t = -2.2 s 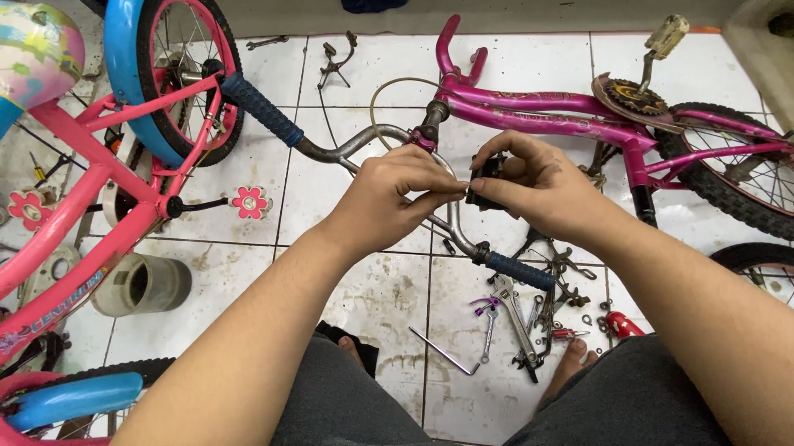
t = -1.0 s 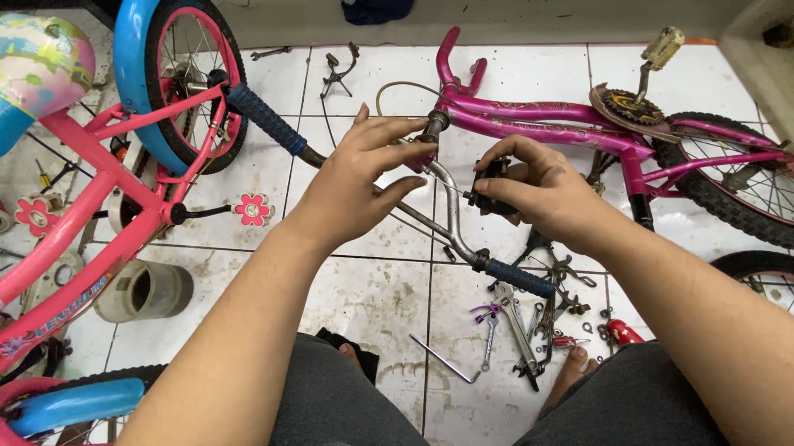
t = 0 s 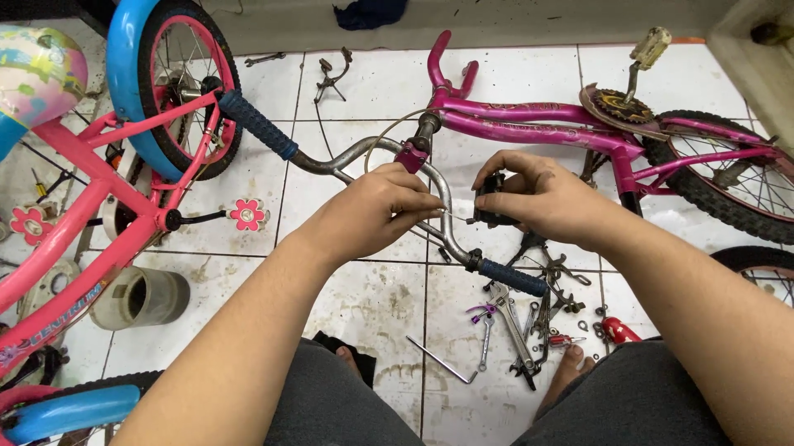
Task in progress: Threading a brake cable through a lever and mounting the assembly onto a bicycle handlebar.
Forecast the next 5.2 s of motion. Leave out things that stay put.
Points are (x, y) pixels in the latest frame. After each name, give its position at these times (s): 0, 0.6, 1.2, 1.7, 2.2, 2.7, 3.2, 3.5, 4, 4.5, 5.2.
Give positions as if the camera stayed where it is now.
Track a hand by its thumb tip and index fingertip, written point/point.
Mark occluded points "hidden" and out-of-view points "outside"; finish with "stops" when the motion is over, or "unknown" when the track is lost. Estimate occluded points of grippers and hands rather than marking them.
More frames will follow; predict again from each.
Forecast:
black brake lever: (491, 191) (488, 182) (479, 177) (481, 173) (482, 167) (488, 168) (492, 136) (490, 138) (502, 150) (519, 155) (497, 174)
thin brake cable: (376, 138) (369, 125) (364, 126) (366, 128) (371, 133) (367, 134) (367, 134) (367, 135) (368, 130) stops
left hand: (432, 215)/(439, 211) (450, 222)/(453, 194) (452, 199)/(454, 196) (455, 200)/(459, 198) (449, 192)/(455, 186) (446, 183)/(450, 180) (447, 184)/(448, 178) (450, 187)/(451, 182) (440, 188)/(452, 182) (442, 175)/(446, 172) (460, 193)/(466, 182)
right hand: (481, 203)/(480, 187) (478, 186)/(475, 173) (479, 170)/(482, 152) (488, 166)/(489, 147) (484, 158)/(492, 138) (494, 149)/(496, 121) (473, 171)/(478, 164) (471, 171)/(473, 167) (478, 180)/(495, 120) (533, 144)/(516, 132) (529, 187)/(483, 149)

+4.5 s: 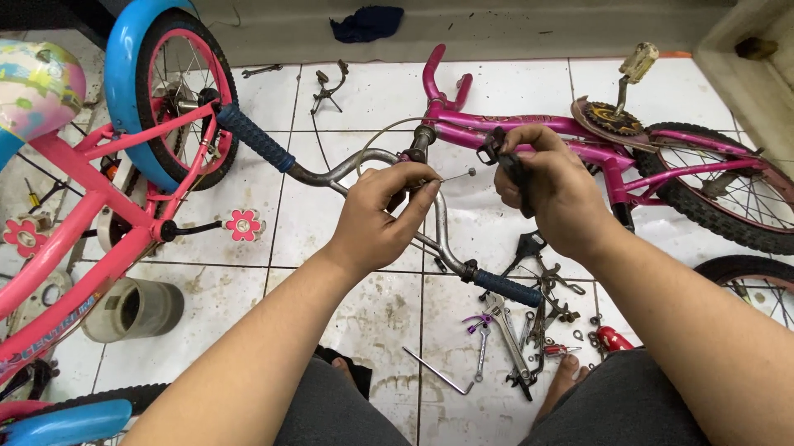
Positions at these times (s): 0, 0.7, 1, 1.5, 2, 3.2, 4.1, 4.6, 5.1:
black brake lever: (511, 165) (490, 183) (488, 182) (481, 169) (477, 164) (488, 170) (475, 186) (477, 176) (476, 175)
thin brake cable: (370, 140) (369, 139) (369, 139) (366, 139) (361, 139) (347, 141) (352, 135) stops
left hand: (436, 184)/(441, 181) (454, 202)/(460, 191) (453, 202)/(459, 192) (444, 197)/(450, 190) (435, 192)/(439, 184) (439, 197)/(446, 187) (436, 189)/(441, 189) (441, 197)/(445, 194) (442, 192)/(446, 191)
right hand: (525, 154)/(508, 142) (522, 196)/(477, 158) (521, 198)/(472, 154) (498, 180)/(473, 132) (483, 174)/(485, 130) (476, 172)/(497, 142) (477, 171)/(485, 146) (473, 184)/(487, 151) (468, 184)/(482, 154)

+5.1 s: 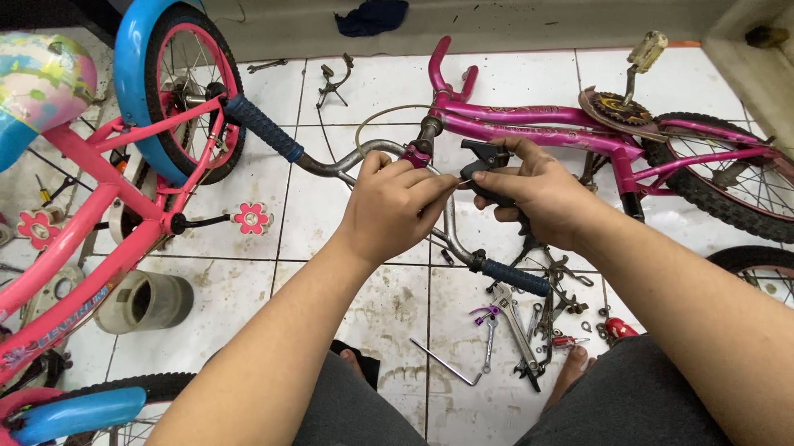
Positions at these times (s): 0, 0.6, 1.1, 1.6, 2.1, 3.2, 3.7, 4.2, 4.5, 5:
black brake lever: (483, 166) (485, 163) (487, 163) (487, 162) (478, 180) (483, 185) (483, 179) (481, 175) (480, 172) (486, 176)
left hand: (450, 182)/(454, 181) (447, 182)/(450, 183) (450, 175)/(454, 178) (452, 172)/(458, 172) (450, 197)/(448, 184) (457, 205)/(464, 198) (454, 198)/(463, 194) (454, 193)/(458, 190) (455, 190)/(459, 187) (459, 191)/(466, 187)
right hand: (475, 174)/(488, 145) (480, 173)/(501, 138) (487, 166)/(500, 136) (487, 163)/(497, 132) (476, 196)/(468, 158) (487, 199)/(468, 161) (490, 198)/(471, 150) (490, 190)/(470, 145) (489, 186)/(471, 139) (497, 183)/(469, 143)

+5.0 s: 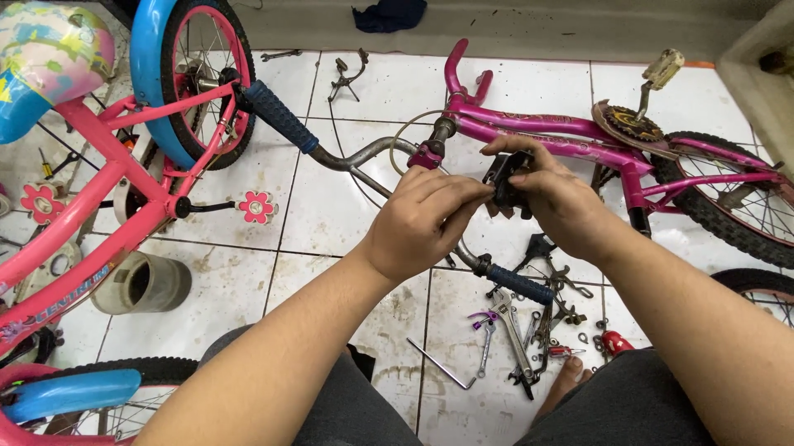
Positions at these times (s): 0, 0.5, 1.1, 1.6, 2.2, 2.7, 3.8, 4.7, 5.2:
black brake lever: (506, 180) (503, 185) (497, 179) (501, 192) (497, 186) (496, 184) (493, 192) (505, 199) (506, 203)
thin brake cable: (397, 133) (397, 132) (388, 129) (389, 120) (386, 119) (382, 120) (389, 121) (396, 131) (407, 134)
left hand: (480, 192)/(489, 190) (482, 197)/(487, 191) (463, 189)/(466, 180) (460, 196)/(465, 184) (467, 201)/(472, 189) (470, 200)/(470, 192) (462, 208)/(472, 202) (450, 212)/(458, 208) (467, 220)/(477, 216)
right hand: (518, 187)/(491, 146) (518, 202)/(488, 147) (503, 197)/(485, 149) (497, 184)/(485, 168) (487, 188)/(476, 162) (482, 186)/(477, 160) (479, 204)/(477, 177) (488, 221)/(485, 187) (486, 223)/(484, 189)

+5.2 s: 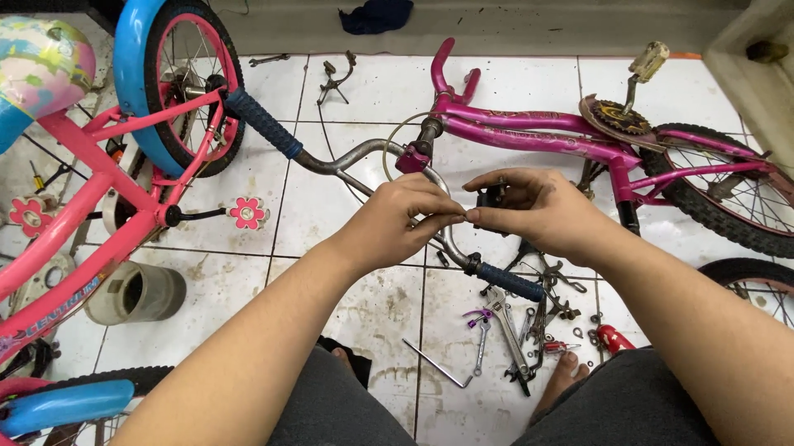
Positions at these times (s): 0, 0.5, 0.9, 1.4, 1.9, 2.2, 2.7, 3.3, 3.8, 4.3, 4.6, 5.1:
black brake lever: (491, 201) (489, 199) (489, 199) (490, 199) (485, 208) (483, 205) (484, 210) (481, 214) (480, 205) (472, 203) (475, 210) (488, 199)
thin brake cable: (390, 135) (388, 136) (388, 136) (385, 147) (382, 152) (381, 152) (381, 149) (379, 154) (387, 158) (387, 149) (383, 148) (391, 134)
left hand: (453, 219)/(463, 215) (454, 219)/(464, 206) (448, 217)/(459, 212) (445, 220)/(456, 215) (445, 220)/(455, 216) (444, 219)/(455, 211) (443, 221)/(459, 214) (439, 226)/(454, 215) (444, 220)/(453, 210) (441, 222)/(451, 212) (445, 224)/(455, 214) (446, 205)/(455, 202)
right hand: (472, 221)/(470, 188) (470, 220)/(468, 187) (468, 218)/(468, 190) (469, 219)/(471, 192) (480, 223)/(473, 188) (475, 223)/(470, 190) (475, 228)/(468, 198) (469, 231)/(462, 204) (472, 222)/(463, 198) (467, 222)/(456, 197) (467, 222)/(458, 195) (482, 205)/(477, 179)

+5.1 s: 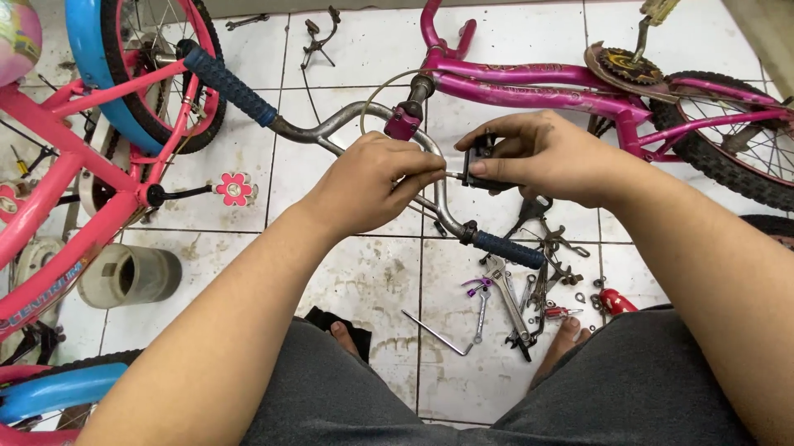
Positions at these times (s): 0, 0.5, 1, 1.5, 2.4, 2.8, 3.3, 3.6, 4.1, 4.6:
black brake lever: (481, 164) (481, 164) (477, 166) (462, 173) (455, 170) (456, 171) (459, 166) (461, 165) (456, 158) (458, 170)
thin brake cable: (370, 97) (377, 127) (368, 109) (354, 99) (350, 101) stops
left hand: (436, 173)/(446, 170) (436, 178)/(449, 177) (428, 170)/(442, 168) (430, 174)/(437, 171) (425, 167)/(443, 147) (422, 167)/(440, 151) (426, 170)/(440, 155) (428, 173)/(430, 172) (420, 169)/(423, 170) (427, 179)/(433, 176)
right hand: (474, 171)/(469, 143) (473, 177)/(467, 150) (470, 153)/(466, 141) (468, 133)/(459, 139) (469, 201)/(466, 143) (472, 197)/(471, 155) (475, 189)/(462, 125) (475, 186)/(474, 132) (444, 185)/(464, 135) (446, 192)/(456, 156)

